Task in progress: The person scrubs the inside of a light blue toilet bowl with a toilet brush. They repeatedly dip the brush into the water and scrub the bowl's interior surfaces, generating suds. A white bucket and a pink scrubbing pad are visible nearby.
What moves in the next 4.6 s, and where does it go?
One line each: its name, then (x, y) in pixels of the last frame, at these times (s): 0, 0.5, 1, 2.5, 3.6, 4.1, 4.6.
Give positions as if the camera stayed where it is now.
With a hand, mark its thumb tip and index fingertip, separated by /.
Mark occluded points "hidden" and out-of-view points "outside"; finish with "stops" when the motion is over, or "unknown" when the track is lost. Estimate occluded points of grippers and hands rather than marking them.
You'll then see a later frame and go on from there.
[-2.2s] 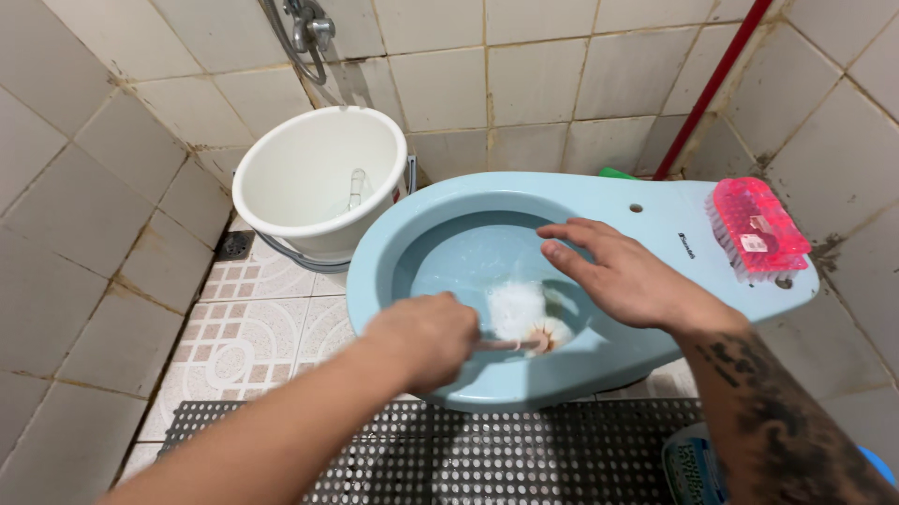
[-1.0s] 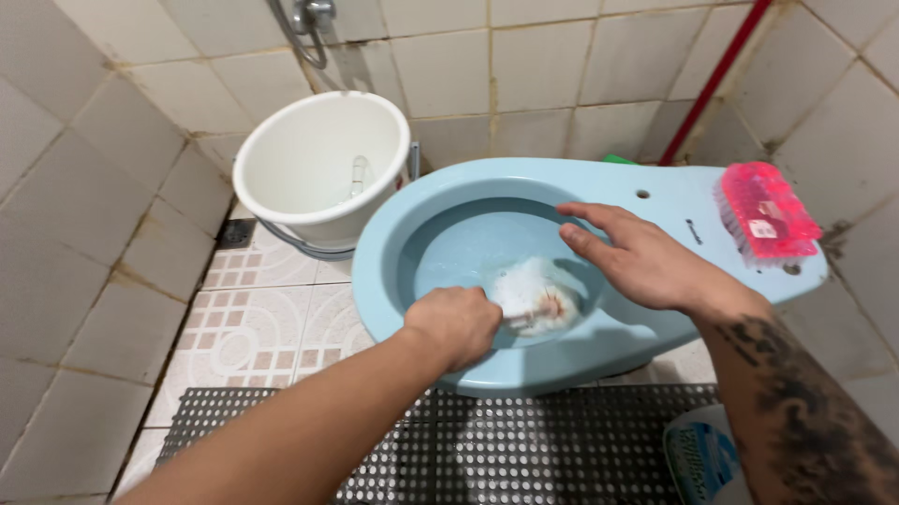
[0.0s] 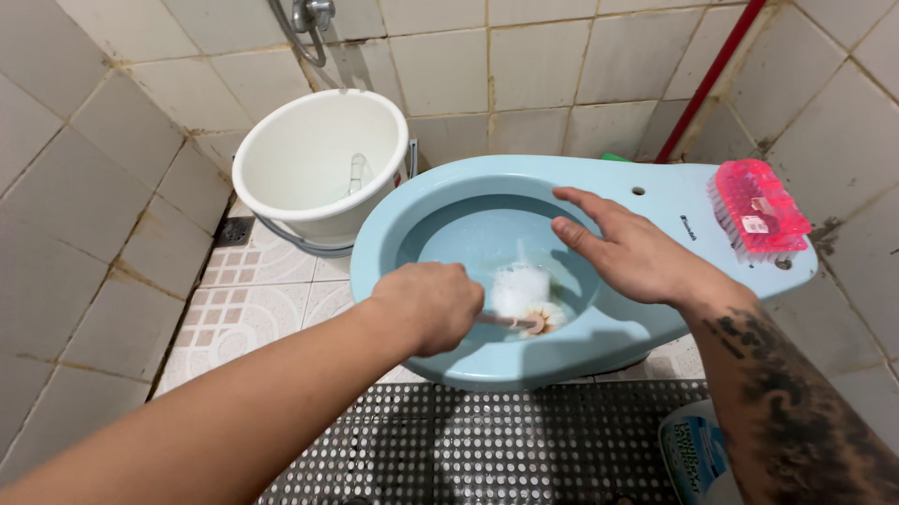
toilet brush with pink handle and white bristles: (503, 321) (512, 314) (552, 295) (508, 331) (410, 305) (522, 266) (450, 330)
left hand: (454, 319)/(456, 321) (478, 323)/(472, 324) (522, 292)/(520, 297) (467, 346)/(458, 349) (351, 283)/(365, 294) (483, 274)/(486, 279) (382, 316)/(405, 323)
right hand: (558, 226)/(558, 195) (560, 222)/(560, 190) (565, 232)/(564, 204) (571, 248)/(562, 224) (571, 249)/(567, 230) (553, 252)/(554, 230) (555, 250)/(556, 227)

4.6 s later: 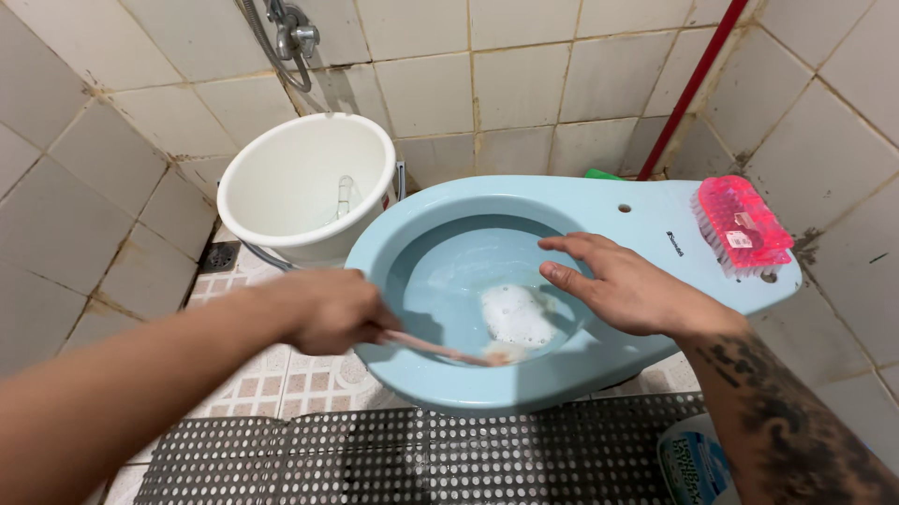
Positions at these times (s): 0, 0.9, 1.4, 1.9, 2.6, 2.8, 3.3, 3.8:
toilet brush with pink handle and white bristles: (442, 351) (519, 296) (505, 320) (512, 330) (507, 319) (433, 331) (510, 322) (465, 336)
left hand: (375, 339)/(398, 345) (456, 310)/(475, 308) (448, 320)/(446, 327) (454, 341)/(456, 343) (463, 315)/(448, 322) (377, 318)/(368, 322) (462, 325)/(456, 334) (400, 337)/(414, 337)
right hand: (544, 269)/(544, 245) (569, 231)/(566, 205) (565, 232)/(557, 212) (560, 237)/(553, 214) (571, 234)/(565, 213) stops

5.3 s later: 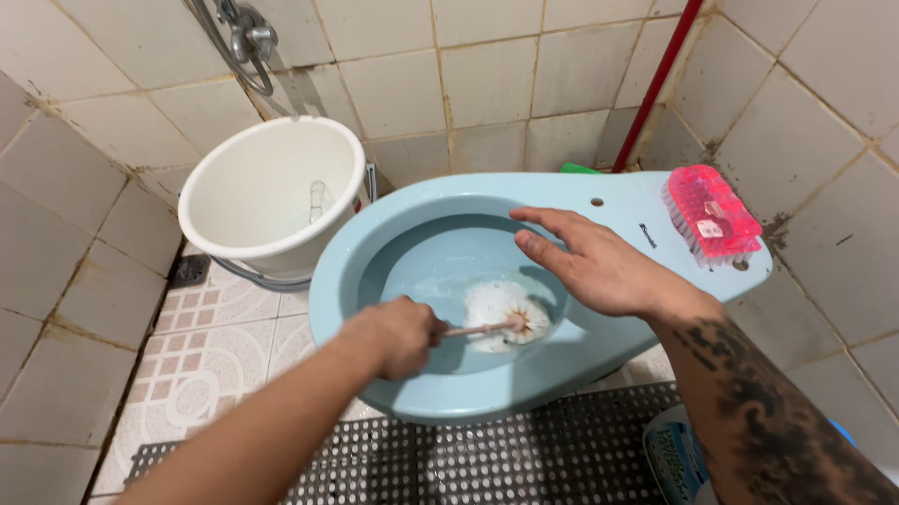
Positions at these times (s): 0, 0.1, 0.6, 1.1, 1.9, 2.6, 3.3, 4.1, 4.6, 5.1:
toilet brush with pink handle and white bristles: (480, 328) (451, 334) (466, 332) (393, 345) (454, 337) (475, 329) (496, 327) (474, 338) (491, 325) (426, 340)
left hand: (412, 348)/(442, 338) (388, 339)/(412, 339) (409, 342)/(427, 344) (324, 344)/(343, 350) (399, 334)/(402, 347) (424, 328)/(438, 328) (431, 346)/(457, 341) (406, 361)/(424, 353) (431, 353)/(450, 349) (373, 357)/(381, 352)
right hand: (524, 237)/(516, 216) (524, 237)/(516, 217) (519, 233)/(512, 209) (520, 217)/(510, 193) (512, 227)/(512, 196) (511, 230)/(510, 200) (522, 233)/(516, 207) (518, 236)/(511, 208) (524, 235)/(518, 210) (525, 231)/(519, 208)

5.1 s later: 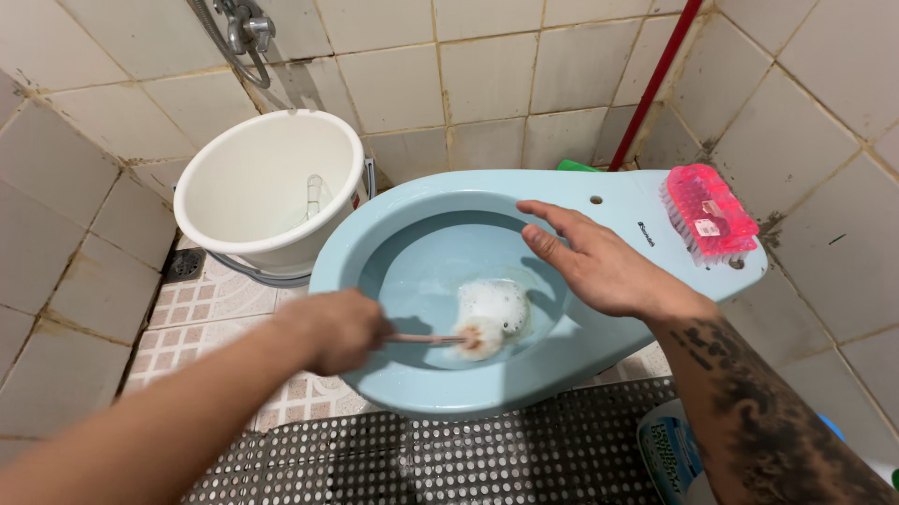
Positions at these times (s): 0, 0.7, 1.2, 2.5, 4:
toilet brush with pink handle and white bristles: (428, 338) (421, 345) (401, 346) (417, 356) (387, 324)
left hand: (376, 354)/(383, 350) (365, 352)/(372, 354) (339, 343)/(349, 348) (351, 354)/(363, 356) (333, 327)/(333, 336)

